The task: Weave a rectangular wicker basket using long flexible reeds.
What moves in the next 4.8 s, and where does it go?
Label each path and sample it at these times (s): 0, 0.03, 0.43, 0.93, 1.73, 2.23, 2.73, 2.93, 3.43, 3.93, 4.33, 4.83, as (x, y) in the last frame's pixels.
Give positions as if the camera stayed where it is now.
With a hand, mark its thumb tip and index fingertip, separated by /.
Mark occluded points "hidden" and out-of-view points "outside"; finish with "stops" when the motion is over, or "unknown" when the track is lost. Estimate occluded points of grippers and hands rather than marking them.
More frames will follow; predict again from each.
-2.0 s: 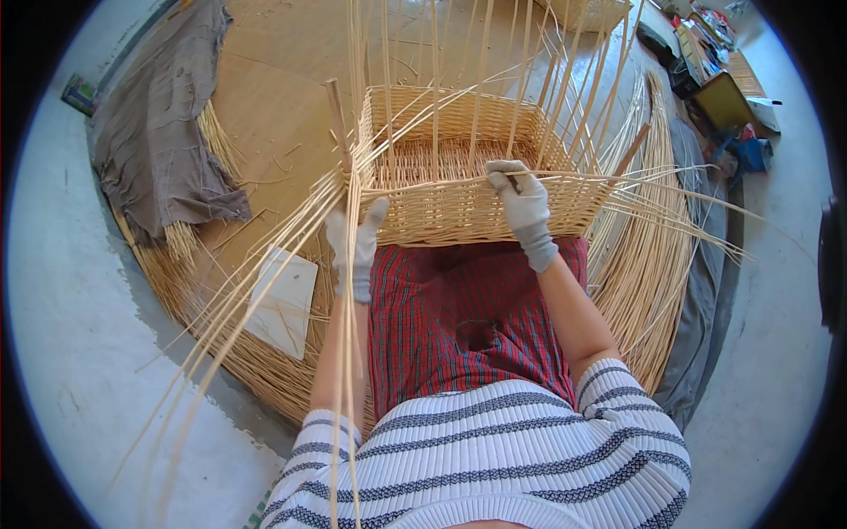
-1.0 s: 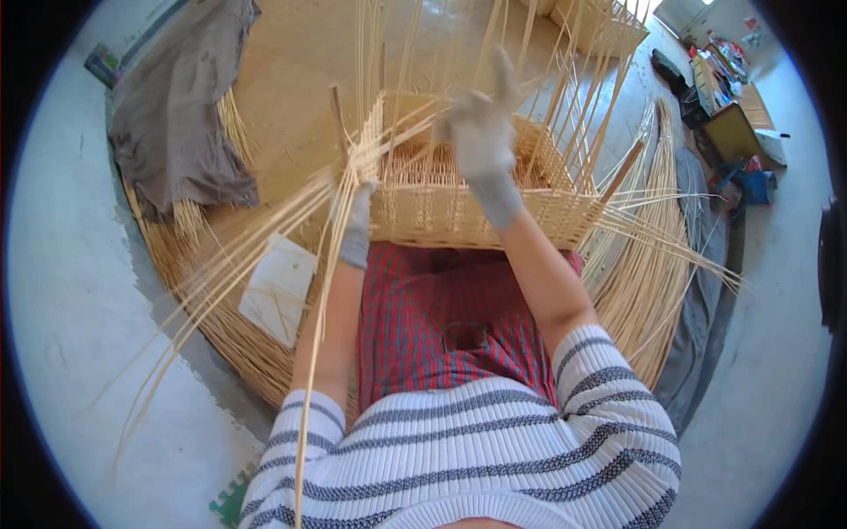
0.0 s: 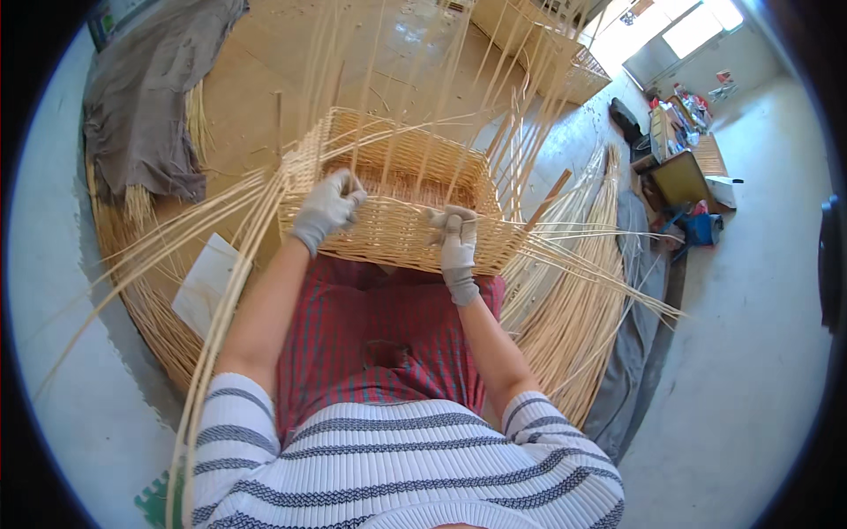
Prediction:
long thin weaving reed: (430, 209) (435, 211) (453, 213) (466, 216) hidden hidden hidden hidden hidden hidden hidden hidden
long thin weaving reed: hidden hidden hidden hidden hidden (253, 289) (404, 198) (356, 120) (434, 139) (512, 166) (540, 175) (566, 239)
left hand: (370, 189)/(360, 195) (373, 183)/(361, 189) (372, 165)/(366, 159) (420, 194)/(414, 185) (412, 242)/(420, 222) (275, 225)/(259, 196) (340, 190)/(338, 184) (342, 183)/(341, 187) (384, 221)/(402, 191) (425, 223)/(453, 200) (479, 231)/(503, 209) (510, 243)/(527, 203)
right hand: (457, 198)/(455, 189) (459, 207)/(455, 199) (478, 217)/(474, 216) (512, 219)/(517, 209) (500, 230)/(515, 209) (261, 316)/(235, 314) (415, 183)/(422, 171) (392, 117)/(392, 86) (448, 136)/(470, 103) (522, 168)/(534, 153) (558, 168)/(578, 148) (587, 230)/(589, 216)

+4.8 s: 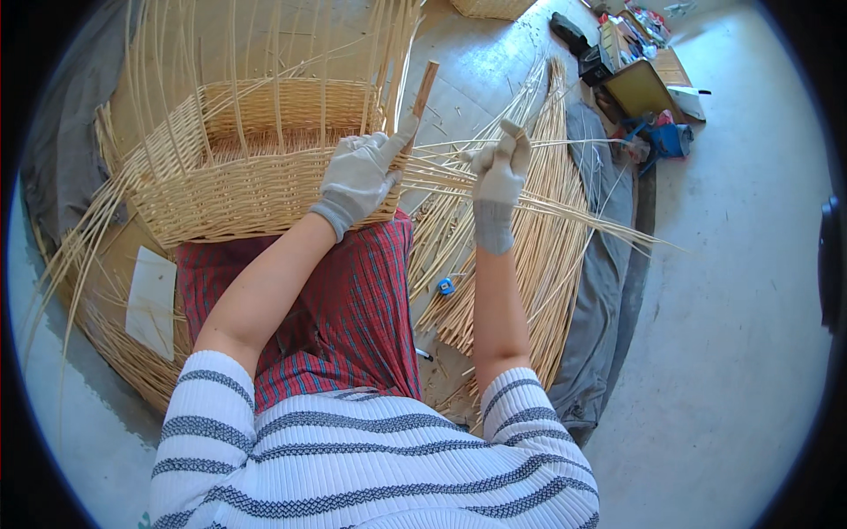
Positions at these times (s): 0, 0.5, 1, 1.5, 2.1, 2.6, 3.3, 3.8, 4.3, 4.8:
rectangular wicker basket: (265, 161) (267, 160) (289, 154) (260, 159) (255, 157) (266, 158) (259, 158) (248, 159) (255, 159) (259, 161)
long thin weaving reed: hidden hidden hidden (130, 299) (255, 157) (156, 73) (296, 164) (299, 157) (355, 153) hidden
left hand: (399, 177)/(408, 123) (334, 134)/(344, 122) (317, 194)/(322, 174) (149, 236)/(150, 219) (129, 238)/(130, 215) (184, 166)/(171, 148) (198, 182)/(190, 165) (223, 164)/(199, 133) (307, 168)/(327, 128) (335, 187)/(353, 151)
right hand: (494, 141)/(496, 122) (399, 144)/(409, 134) (423, 136)/(444, 134) (146, 308)/(136, 296) (275, 135)/(265, 139) (177, 74)/(174, 63) (298, 159)/(301, 152) (322, 138)/(332, 121) (392, 143)/(403, 124) (413, 182)/(408, 169)

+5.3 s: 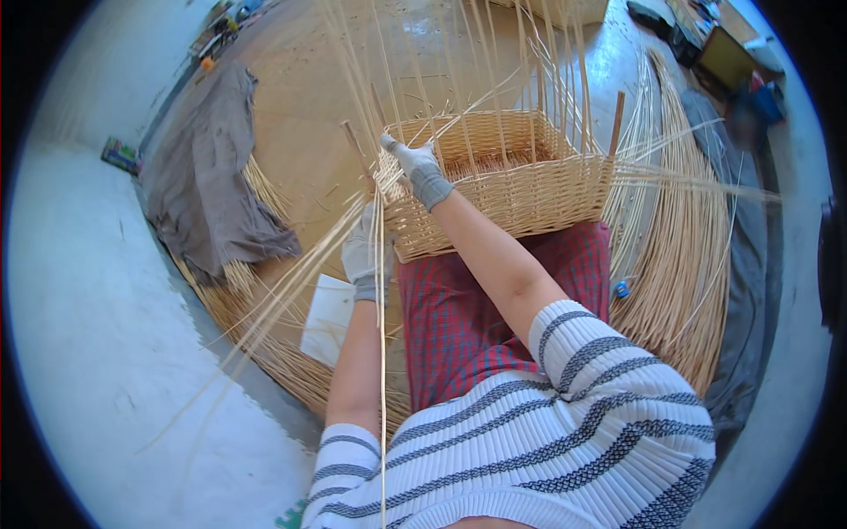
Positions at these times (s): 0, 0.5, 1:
right hand: (382, 136)/(427, 144) (370, 124)/(372, 121) (368, 141)/(362, 152)

